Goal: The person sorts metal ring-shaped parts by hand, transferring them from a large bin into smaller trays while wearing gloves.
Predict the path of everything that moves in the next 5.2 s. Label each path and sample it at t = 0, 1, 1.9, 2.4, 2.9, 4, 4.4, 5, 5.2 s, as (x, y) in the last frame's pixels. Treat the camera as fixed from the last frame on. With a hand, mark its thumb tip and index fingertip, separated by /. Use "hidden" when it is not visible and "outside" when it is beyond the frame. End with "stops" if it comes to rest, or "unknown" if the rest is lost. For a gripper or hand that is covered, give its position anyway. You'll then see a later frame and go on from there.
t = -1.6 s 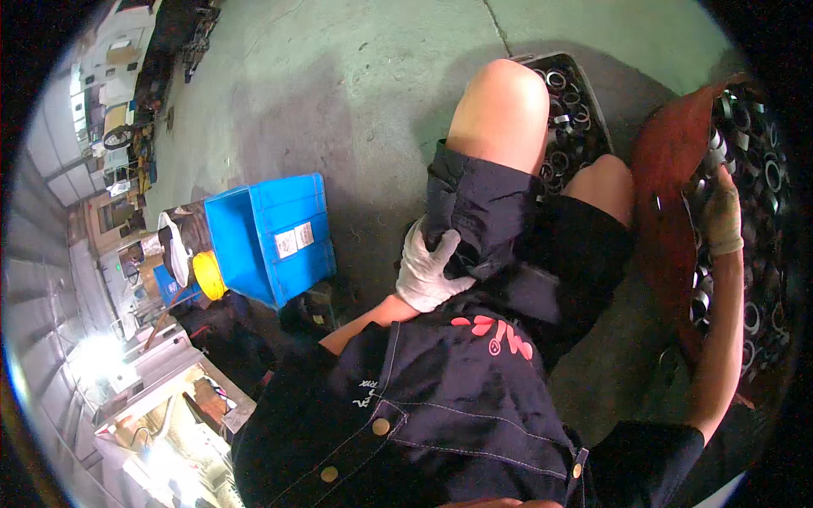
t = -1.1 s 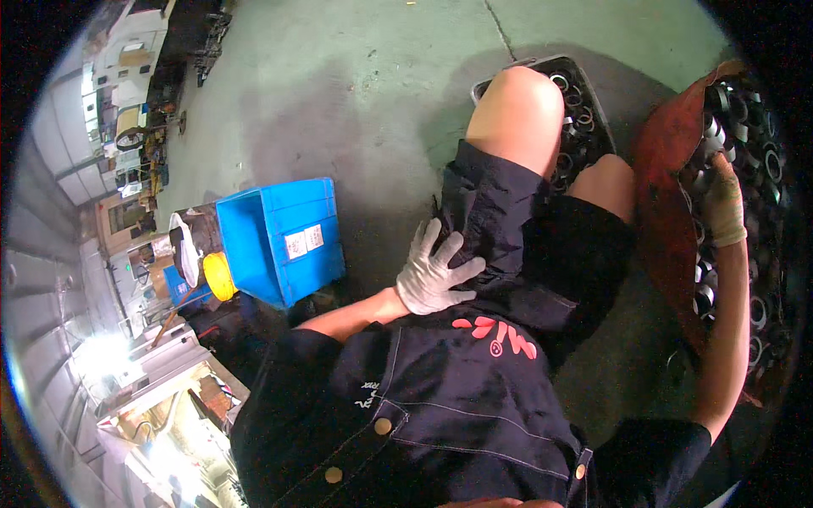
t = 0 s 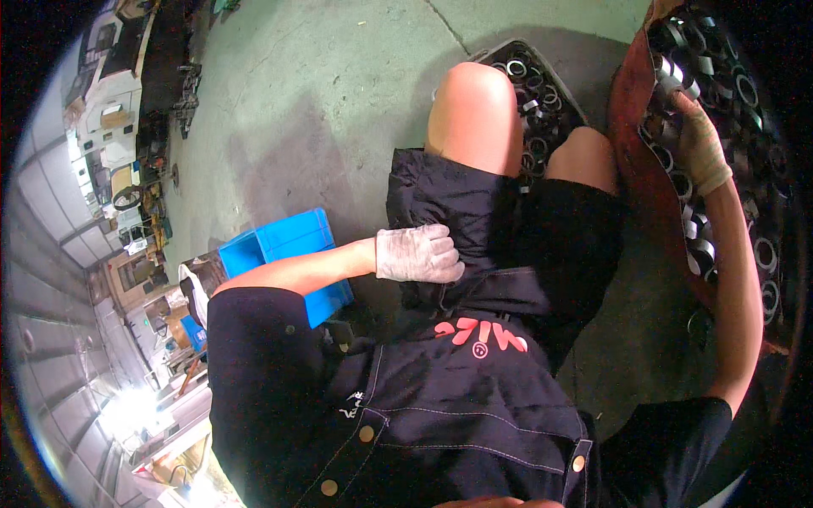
bunch of dark metal rings: (666, 91) (729, 79) hidden hidden hidden hidden hidden hidden hidden
left hand: (437, 272)/(455, 265) (449, 282)/(472, 280) (432, 279)/(448, 273) (576, 181)/(581, 164) (629, 159)/(659, 138) (638, 174)/(657, 140) (633, 174)/(655, 141) (632, 174)/(658, 143) (642, 178)/(662, 153)
right hand: (675, 92)/(654, 82) (712, 113)/(719, 75) (549, 133)/(534, 93) (708, 216)/(712, 175) (695, 193)/(670, 158) (665, 187)/(691, 189) (665, 198)/(685, 187) (660, 178)/(673, 175) (670, 183)/(679, 169)

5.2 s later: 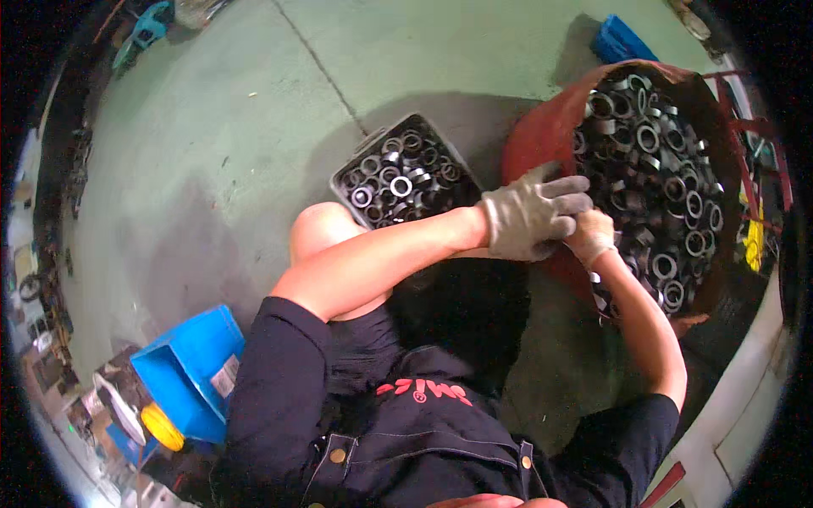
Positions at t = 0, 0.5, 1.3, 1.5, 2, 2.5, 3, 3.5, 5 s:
bunch of dark metal rings: (560, 215) (559, 212) (558, 207) (552, 199) (559, 199) (619, 208) (678, 224) (659, 215) (648, 209)
left hand: (548, 253)/(566, 229) (549, 250)/(564, 231) (541, 245)/(561, 224) (536, 245)/(561, 224) (541, 253)/(558, 225) (568, 255)/(586, 236) (593, 295)/(615, 265) (585, 281)/(608, 264) (565, 275)/(575, 245)
right hand: (564, 230)/(571, 215) (561, 225)/(569, 214) (552, 224)/(564, 217) (553, 215)/(563, 210) (556, 211)/(564, 208) (614, 227)/(622, 220) (671, 230)/(679, 229) (648, 229)/(659, 227) (637, 228)/(647, 223)

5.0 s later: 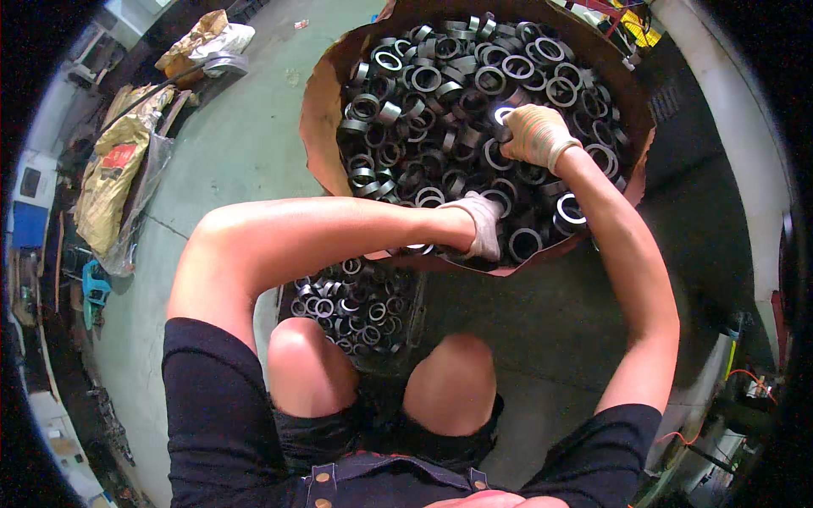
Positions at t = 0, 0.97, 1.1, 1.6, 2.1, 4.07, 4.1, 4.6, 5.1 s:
bunch of dark metal rings: (502, 123) (502, 122) (504, 128) (503, 127) (494, 135) (385, 317) (385, 318) (368, 306) hidden
bunch of dark metal rings: (497, 203) (488, 191) (468, 178) (309, 283) (378, 300) hidden hidden hidden hidden
left hand: (487, 260)/(479, 225) (470, 196)/(462, 196) (466, 186)/(471, 188) (310, 293)/(314, 288) (379, 313)/(386, 298) (406, 213)/(405, 206) (407, 214)/(405, 206) (414, 212)/(406, 205) (423, 213)/(415, 206)
right hand: (510, 149)/(518, 133) (504, 147)/(512, 133) (511, 152)/(517, 134) (517, 143)/(512, 128) (513, 162)/(502, 138) (401, 333)/(399, 325) (405, 336)/(403, 327) (375, 324)/(375, 321) (542, 201)/(492, 140)

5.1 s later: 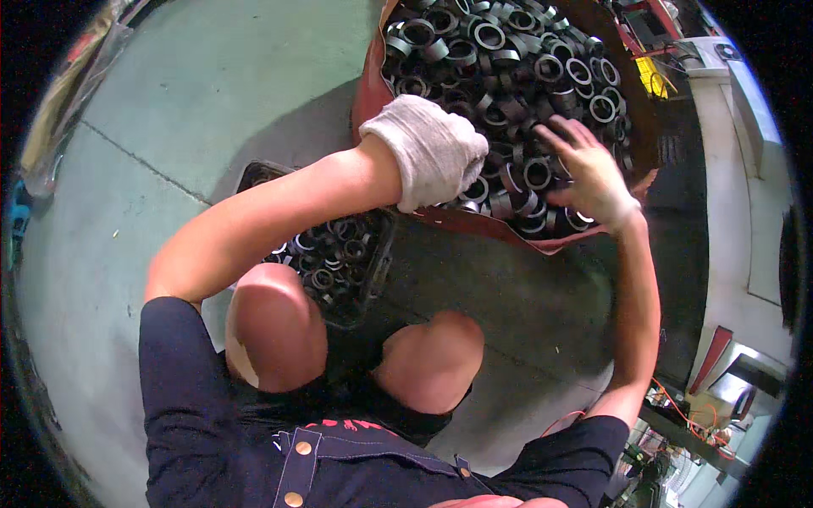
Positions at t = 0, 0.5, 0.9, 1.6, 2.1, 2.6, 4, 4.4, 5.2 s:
bunch of dark metal rings: hidden hidden hidden hidden hidden (516, 147) (480, 161) (490, 173) (532, 229)
right hand: (557, 192)/(540, 125) (553, 206)/(518, 153) (543, 185)/(512, 150) (539, 177)/(512, 152) (539, 178)/(511, 153) (527, 163)/(511, 131) (469, 181)/(480, 165) (481, 181)/(484, 162) (536, 290)/(513, 197)

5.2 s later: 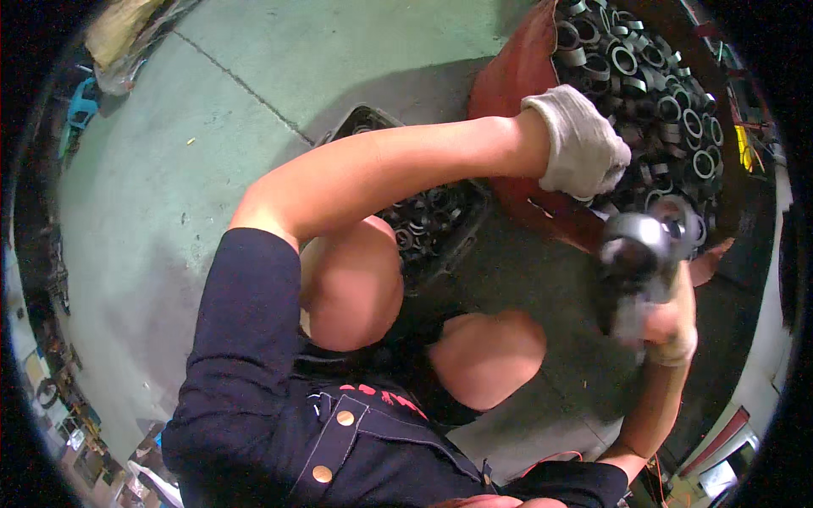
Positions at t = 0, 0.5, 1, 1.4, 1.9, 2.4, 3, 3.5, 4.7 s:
bunch of dark metal rings: (645, 254) (405, 210) hidden hidden hidden hidden hidden hidden hidden
left hand: (606, 177)/(593, 162) (602, 168)/(593, 157) (603, 174)/(599, 162) (599, 178)/(599, 164) (596, 171)/(600, 159) (599, 172)/(603, 162) (591, 172)/(602, 162) (580, 167)/(585, 156) (605, 180)/(594, 169)
right hand: (637, 310)/(633, 219) (425, 243)/(410, 201) (640, 178)/(640, 157) (610, 171)/(610, 147) (586, 178)/(583, 134) (564, 184)/(538, 139) (565, 192)/(540, 159) (563, 191)/(548, 167) (621, 178)/(617, 150)

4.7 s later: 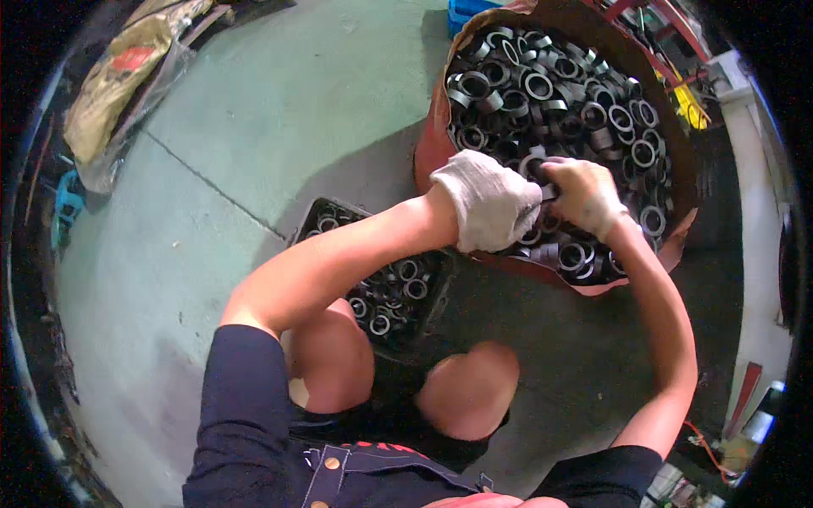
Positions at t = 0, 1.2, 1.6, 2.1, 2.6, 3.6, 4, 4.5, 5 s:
bunch of dark metal rings: (540, 182) (374, 298) hidden hidden hidden hidden hidden hidden hidden
bunch of dark metal rings: hidden hidden hidden hidden hidden (535, 236) (534, 183) (470, 340) hidden
left hand: (525, 214)/(513, 207) (534, 211)/(518, 204) (523, 214)/(519, 205) (514, 213)/(514, 204) (512, 215)/(515, 205) (515, 219)/(515, 210) (520, 219)/(516, 211) (506, 208)/(511, 201) (507, 205)/(507, 198)
right hand: (553, 199)/(542, 174) (407, 307)/(379, 295) (569, 213)/(570, 160) (558, 279)/(528, 232) (565, 273)/(528, 237) (547, 251)/(532, 227) (541, 211)/(527, 183) (497, 362)/(472, 330) (506, 306)/(483, 271)

